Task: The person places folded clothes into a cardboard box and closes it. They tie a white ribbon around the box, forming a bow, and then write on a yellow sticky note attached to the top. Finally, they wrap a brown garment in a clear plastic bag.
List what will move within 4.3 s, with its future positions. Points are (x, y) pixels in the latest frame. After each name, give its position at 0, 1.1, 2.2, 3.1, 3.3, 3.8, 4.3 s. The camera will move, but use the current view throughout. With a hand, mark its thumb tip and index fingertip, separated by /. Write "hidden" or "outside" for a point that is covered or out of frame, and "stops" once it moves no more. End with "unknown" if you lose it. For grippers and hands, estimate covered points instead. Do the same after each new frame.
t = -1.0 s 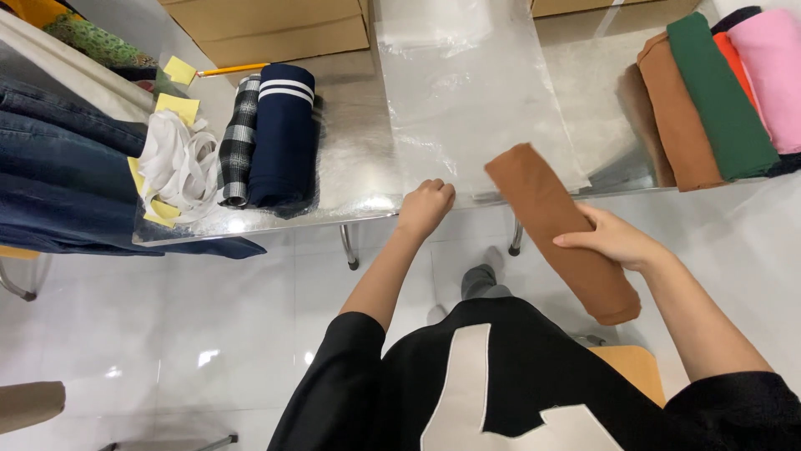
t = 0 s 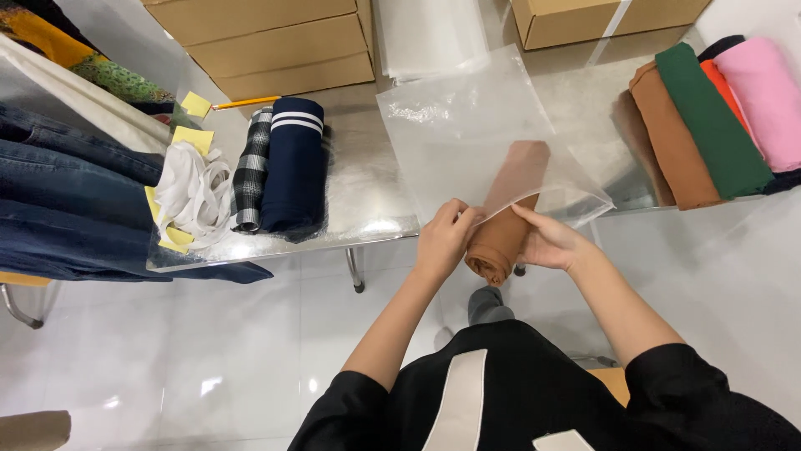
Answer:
rolled brown garment: (509, 210) (482, 164) (456, 123) (412, 93) (413, 95) (415, 103) (416, 108)
clear plastic bag: (482, 140) (473, 159) (475, 151) (459, 147) (461, 157) (457, 171) (445, 179)
left hand: (480, 218)/(478, 217) (452, 270)/(443, 244) (448, 221)/(443, 233) (437, 232)/(442, 247) (434, 248)/(439, 255) (419, 238)/(427, 241) (381, 252)/(378, 252)
right hand: (511, 205)/(493, 219) (471, 173)/(486, 189) (443, 170)/(442, 140) (408, 141)/(403, 110) (454, 153)/(461, 131) (557, 236)/(555, 210) (553, 178)/(545, 166)

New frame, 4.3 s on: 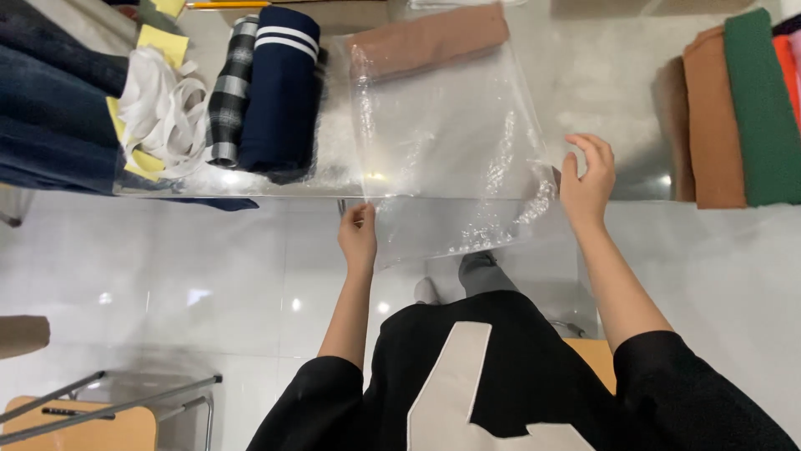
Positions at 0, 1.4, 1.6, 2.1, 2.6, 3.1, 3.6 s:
clear plastic bag: (451, 135) (454, 117) (453, 119) (449, 113) (450, 131) (448, 122) (452, 117)
left hand: (370, 207)/(367, 207) (394, 98)/(383, 79) (373, 96)/(364, 83) (373, 124)/(370, 130) (381, 204)/(380, 210) (362, 187)/(356, 192) (413, 112)/(409, 90)
right hand: (571, 154)/(566, 138) (420, 96)/(414, 80) (482, 86)/(482, 63) (520, 90)/(521, 100) (539, 173)/(542, 181) (537, 142)/(544, 125) (425, 104)/(416, 86)

